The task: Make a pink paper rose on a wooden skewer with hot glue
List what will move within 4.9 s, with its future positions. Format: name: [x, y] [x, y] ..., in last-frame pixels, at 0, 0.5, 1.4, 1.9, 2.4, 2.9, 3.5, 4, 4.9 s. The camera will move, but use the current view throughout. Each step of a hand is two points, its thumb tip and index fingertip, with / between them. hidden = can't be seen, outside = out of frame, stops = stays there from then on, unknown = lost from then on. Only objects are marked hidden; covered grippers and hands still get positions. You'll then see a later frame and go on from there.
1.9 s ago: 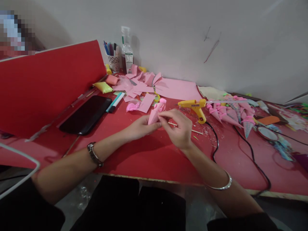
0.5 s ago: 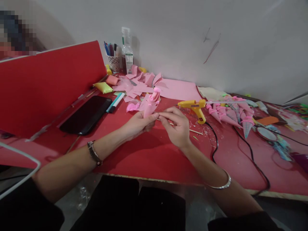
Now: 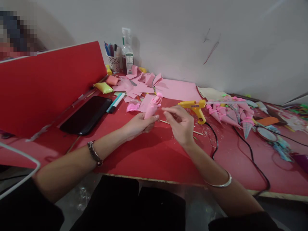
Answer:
pink paper cone with pink decorated top: [153, 107] [155, 109] [156, 112] [157, 112] [158, 113] [152, 106] [151, 105] [148, 104] [154, 108]
left hand: [159, 115]/[151, 123] [161, 118]/[155, 125] [163, 121]/[155, 127] [162, 122]/[156, 128] [163, 124]/[156, 129] [160, 114]/[151, 123] [159, 114]/[153, 120] [156, 114]/[152, 119] [160, 118]/[156, 123]
right hand: [166, 112]/[161, 111] [166, 113]/[160, 111] [163, 115]/[156, 114] [162, 116]/[159, 116] [162, 116]/[160, 115] [160, 118]/[158, 116] [160, 116]/[156, 115] [169, 109]/[166, 110] [165, 111]/[168, 110]

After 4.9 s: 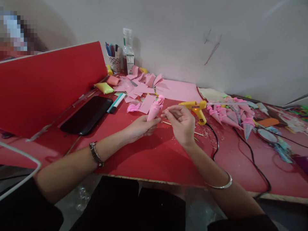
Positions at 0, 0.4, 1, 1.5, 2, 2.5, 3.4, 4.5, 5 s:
pink paper cone with pink decorated top: [155, 109] [156, 110] [158, 112] [158, 113] [159, 113] [159, 113] [150, 104] [155, 108] [156, 110]
left hand: [161, 119]/[156, 124] [161, 120]/[155, 126] [163, 122]/[157, 128] [164, 124]/[157, 129] [164, 125]/[157, 129] [165, 125]/[158, 130] [160, 114]/[155, 121] [163, 118]/[157, 125] [163, 120]/[156, 127]
right hand: [166, 112]/[168, 111] [166, 113]/[165, 113] [163, 115]/[163, 116] [164, 116]/[161, 114] [164, 118]/[167, 119] [165, 116]/[169, 120] [161, 117]/[159, 119] [169, 112]/[164, 109] [165, 114]/[166, 113]

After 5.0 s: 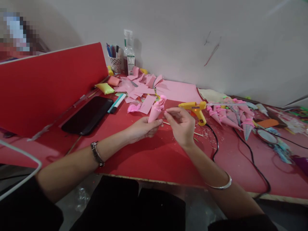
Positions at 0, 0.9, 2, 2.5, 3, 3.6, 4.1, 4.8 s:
pink paper cone with pink decorated top: [156, 110] [158, 112] [158, 112] [151, 106] [150, 105] [155, 109] [156, 110] [157, 112]
left hand: [163, 120]/[156, 127] [165, 124]/[156, 129] [165, 124]/[155, 130] [163, 114]/[155, 123] [162, 115]/[157, 120] [165, 119]/[158, 126] [169, 122]/[161, 128] [167, 123]/[161, 130]
right hand: [165, 114]/[166, 113] [164, 115]/[163, 117] [164, 115]/[164, 117] [162, 118]/[161, 115] [161, 118]/[157, 117] [167, 114]/[165, 113] [169, 113]/[165, 109] [166, 116]/[163, 114]

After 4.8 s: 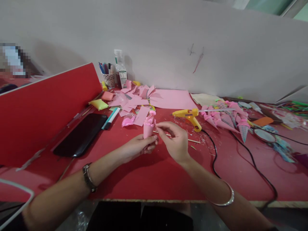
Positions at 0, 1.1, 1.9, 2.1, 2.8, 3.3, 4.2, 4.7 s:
pink paper cone with pink decorated top: [149, 126] [150, 128] [143, 120] [144, 121] [143, 122] [147, 126] stops
left hand: [160, 136]/[155, 144] [160, 139]/[155, 147] [153, 128]/[146, 140] [154, 129]/[147, 139] [157, 131]/[148, 144] [159, 135]/[150, 146] [160, 138]/[151, 148] [161, 137]/[152, 147]
right hand: [159, 129]/[155, 127] [158, 129]/[155, 131] [155, 130]/[151, 129] [155, 131]/[152, 133] [158, 127]/[157, 128] [158, 128]/[155, 127] [159, 128]/[157, 130] [161, 126]/[156, 123]

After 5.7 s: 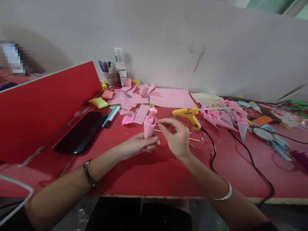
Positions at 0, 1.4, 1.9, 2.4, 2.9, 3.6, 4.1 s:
pink paper cone with pink decorated top: [150, 124] [129, 111] [133, 111] [146, 119] [149, 121] [154, 132] [153, 134]
tiny pink clay bit: [159, 142] [146, 147] [150, 140] [155, 129] [159, 126] [166, 121] hidden
left hand: [160, 137]/[157, 145] [142, 117]/[144, 123] [145, 118]/[143, 127] [155, 135]/[144, 140] [157, 135]/[153, 142] [160, 154]/[148, 154] [163, 145]/[153, 151]
right hand: [159, 125]/[157, 123] [152, 134]/[147, 131] [146, 148]/[144, 152] [154, 130]/[155, 130] [151, 134]/[151, 134] [167, 121]/[167, 123] [160, 124]/[160, 125]

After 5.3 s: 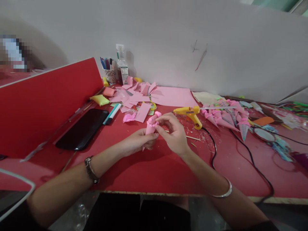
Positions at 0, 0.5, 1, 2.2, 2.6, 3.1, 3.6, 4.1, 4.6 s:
pink paper cone with pink decorated top: [152, 126] [152, 123] [149, 117] [149, 119] [151, 122] [151, 125] [150, 126] [148, 124] [150, 127]
left hand: [161, 134]/[150, 140] [160, 131]/[149, 137] [156, 123]/[147, 133] [158, 127]/[146, 135] [160, 130]/[148, 139] [161, 136]/[148, 142] [161, 139]/[148, 143] [160, 139]/[148, 143] [156, 144]/[152, 146]
right hand: [157, 126]/[155, 123] [161, 124]/[158, 121] [157, 127]/[155, 125] [159, 125]/[157, 122] [158, 125]/[157, 124] [155, 128]/[157, 128] [155, 128]/[157, 130] [159, 127]/[160, 129] [149, 135]/[149, 133]

